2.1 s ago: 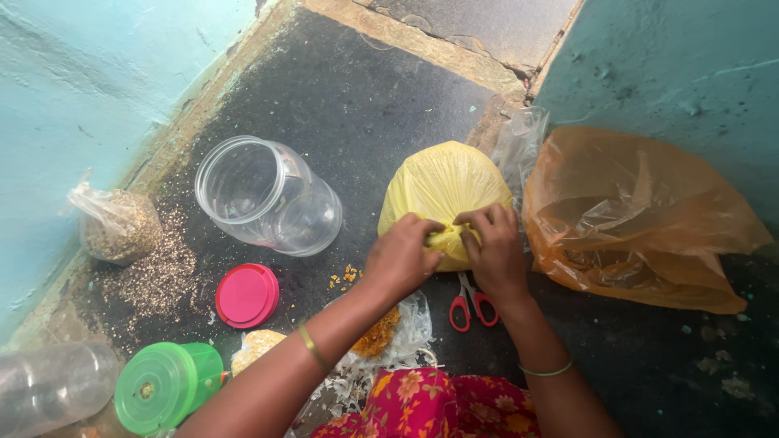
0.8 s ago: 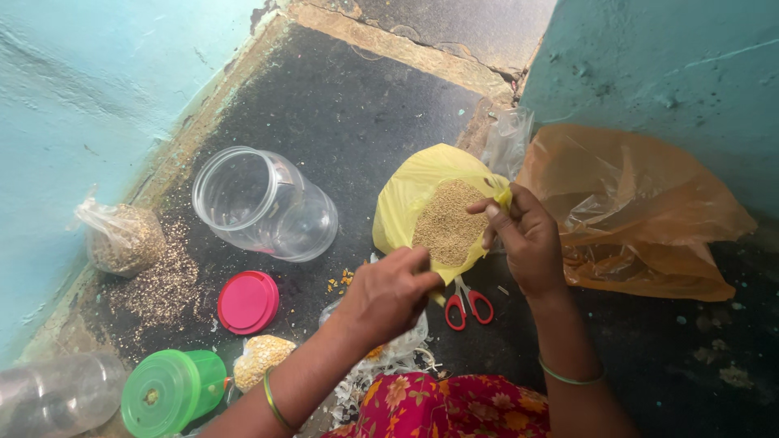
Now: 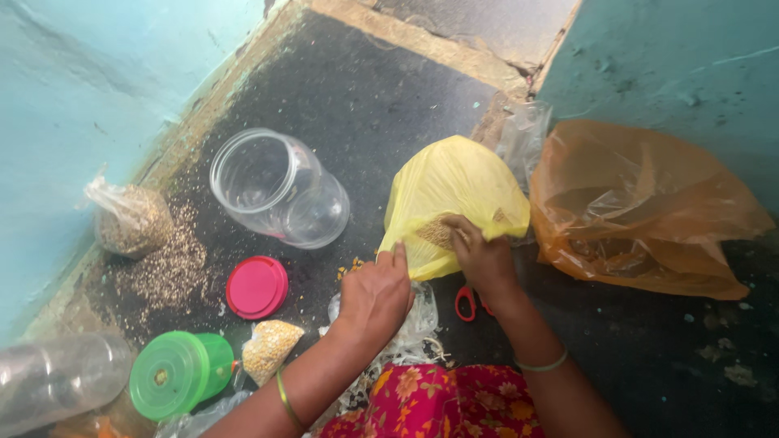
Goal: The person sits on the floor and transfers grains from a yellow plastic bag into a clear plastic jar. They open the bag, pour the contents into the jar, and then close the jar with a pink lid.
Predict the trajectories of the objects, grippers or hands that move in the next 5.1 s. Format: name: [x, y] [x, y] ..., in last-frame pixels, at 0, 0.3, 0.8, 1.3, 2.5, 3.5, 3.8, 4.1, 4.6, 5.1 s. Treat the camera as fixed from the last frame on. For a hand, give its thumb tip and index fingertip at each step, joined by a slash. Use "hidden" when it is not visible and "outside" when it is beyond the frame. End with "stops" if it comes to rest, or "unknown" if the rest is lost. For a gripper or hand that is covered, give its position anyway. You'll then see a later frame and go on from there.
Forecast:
yellow plastic bag of grains: [455, 204] [452, 198] [453, 196] [461, 196] [456, 198] [452, 205] [460, 193] [486, 189] [471, 197] [480, 165]
left hand: [402, 284]/[397, 243] [403, 282]/[416, 230] [402, 287]/[406, 232] [415, 304]/[407, 228] [412, 292]/[425, 241] [427, 274]/[448, 253] [455, 257]/[479, 223] [391, 210]/[398, 176] [294, 150]/[287, 115] [300, 192]/[336, 163]
right hand: [449, 232]/[445, 222] [437, 226]/[439, 221] [438, 227]/[444, 222] [459, 223]/[455, 214] [502, 255]/[524, 232] [480, 249]/[483, 194] [483, 242]/[491, 201] [505, 223]/[507, 196] [501, 161]/[505, 151] outside

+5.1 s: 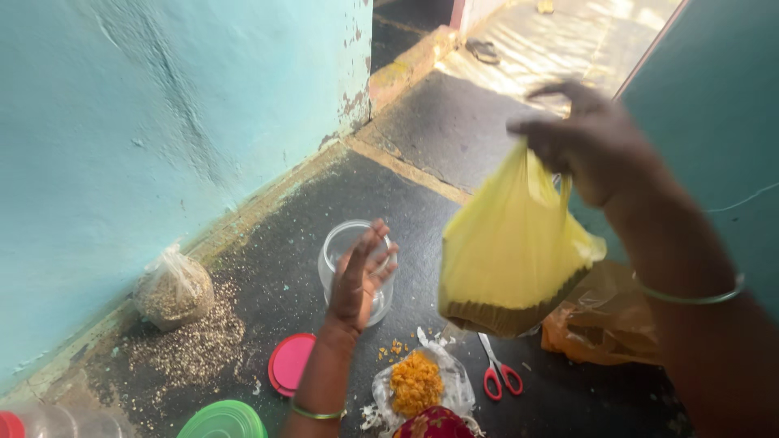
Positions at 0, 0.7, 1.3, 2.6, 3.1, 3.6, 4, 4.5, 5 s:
yellow plastic bag of grains: [511, 249] [266, 272] [275, 282] [277, 246] [288, 243] [292, 233] [285, 233] stops
left hand: [366, 242]/[382, 227] [267, 311]/[315, 262] [250, 329]/[276, 293] [214, 281]/[241, 253] [228, 274]/[253, 253] [226, 265]/[249, 247] [219, 270]/[250, 250] stops
right hand: [521, 131]/[524, 106] [267, 89]/[258, 51] [262, 111]/[258, 84] [347, 125]/[344, 108] [372, 134]/[367, 113] [380, 129]/[377, 112] [377, 133]/[372, 115] [382, 135]/[375, 115] [384, 136]/[376, 116]

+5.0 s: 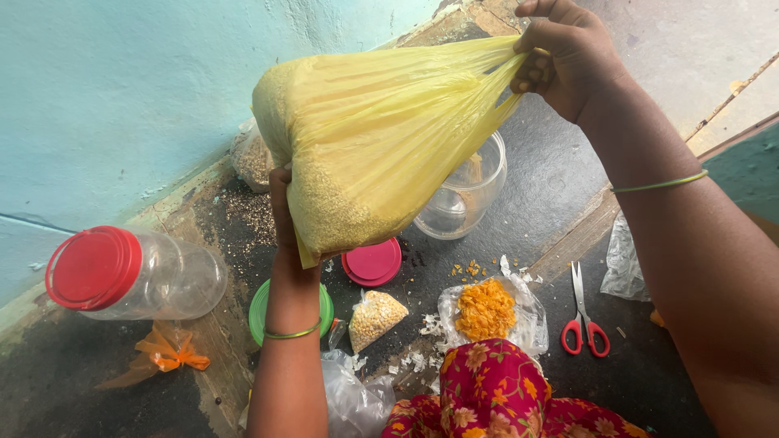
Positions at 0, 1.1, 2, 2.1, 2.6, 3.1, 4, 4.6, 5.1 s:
left hand: [291, 163]/[329, 145] [277, 167]/[312, 142] [271, 171]/[304, 143] [270, 170]/[304, 141] [275, 167]/[309, 142] [275, 165]/[308, 141] [276, 160]/[308, 143] [271, 160]/[301, 140] [272, 156]/[297, 136]
right hand: [522, 45]/[522, 15] [505, 43]/[504, 11] [495, 45]/[492, 12] [495, 44]/[493, 12] [497, 49]/[495, 16] [498, 49]/[499, 17] [508, 54]/[509, 21] [506, 54]/[507, 20] [511, 58]/[512, 27]

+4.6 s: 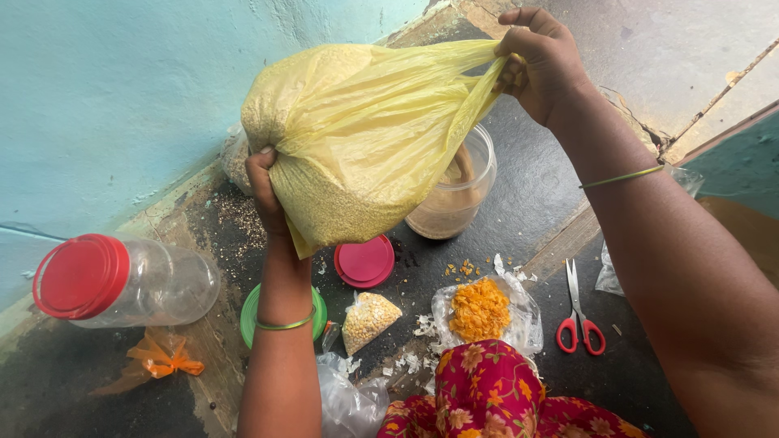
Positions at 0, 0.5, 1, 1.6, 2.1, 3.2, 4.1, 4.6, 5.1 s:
yellow plastic bag of grains: [360, 134] [361, 133] [364, 134] [367, 136] [372, 136] [374, 140] [377, 138] [381, 140] [385, 145]
left hand: [264, 151]/[296, 132] [265, 146]/[291, 127] [267, 142]/[284, 119] [270, 144]/[287, 124] [276, 141]/[295, 124] [286, 134]/[303, 121] [290, 122]/[304, 126] [294, 120]/[314, 99] [295, 125]/[311, 103]
right hand: [502, 51]/[504, 18] [506, 56]/[509, 25] [504, 60]/[506, 36] [507, 65]/[507, 43] [510, 71]/[510, 47] [510, 83]/[509, 62] [509, 88]/[508, 67] [506, 91]/[505, 73] [501, 96]/[493, 82]

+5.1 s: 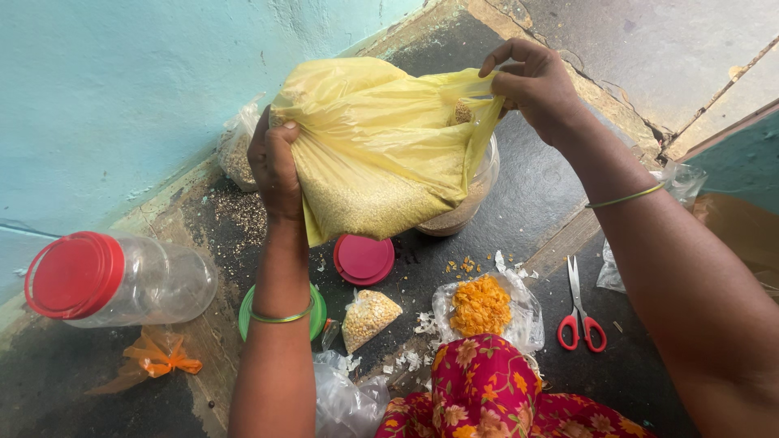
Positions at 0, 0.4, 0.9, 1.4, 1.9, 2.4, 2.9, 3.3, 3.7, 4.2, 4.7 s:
yellow plastic bag of grains: [380, 144] [380, 144] [378, 146] [380, 148] [382, 151] [374, 147] [375, 150] [374, 149] [373, 147] [368, 144] [364, 148]
left hand: [288, 129]/[303, 106] [285, 130]/[295, 102] [284, 134]/[296, 116] [288, 136]/[300, 119] [289, 138]/[301, 123] [279, 137]/[291, 117] [281, 138]/[293, 120] [278, 139]/[290, 118] [278, 133]/[293, 121] [273, 126]/[290, 130] [271, 126]/[289, 127]
right hand: [495, 87]/[486, 73] [495, 88]/[485, 74] [472, 96]/[472, 77] [475, 95]/[471, 84] [466, 107]/[471, 92] [467, 100]/[463, 81] [461, 111]/[458, 95] [464, 97]/[460, 80] [464, 105]/[463, 100] [465, 108]/[456, 111] [466, 120]/[460, 126]

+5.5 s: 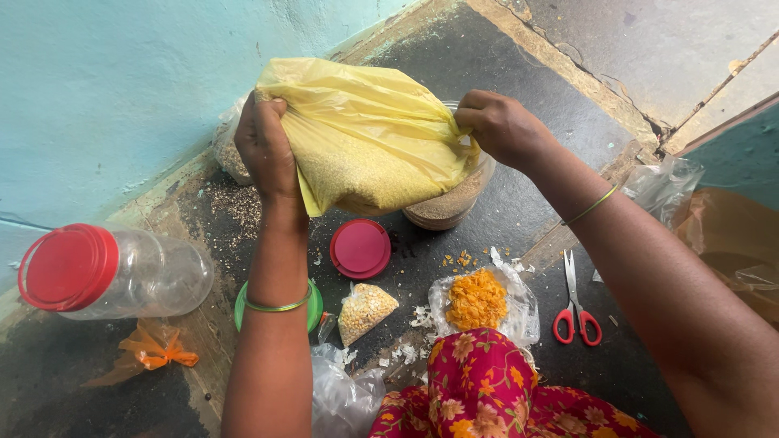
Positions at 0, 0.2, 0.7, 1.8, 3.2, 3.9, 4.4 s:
yellow plastic bag of grains: [363, 136] [362, 134] [358, 134] [359, 131] [369, 105] [401, 107] [430, 96]
left hand: [273, 101]/[292, 103] [272, 100]/[292, 97] [269, 100]/[289, 97] [269, 97]/[289, 96] [289, 38]/[307, 58] [330, 10]/[346, 51] [375, 4]/[391, 31]
right hand: [464, 125]/[461, 126] [465, 126]/[461, 131] [461, 132]/[466, 137] [462, 158]/[466, 151] [464, 149]/[470, 146] [460, 151]/[472, 155] [460, 159]/[470, 156]

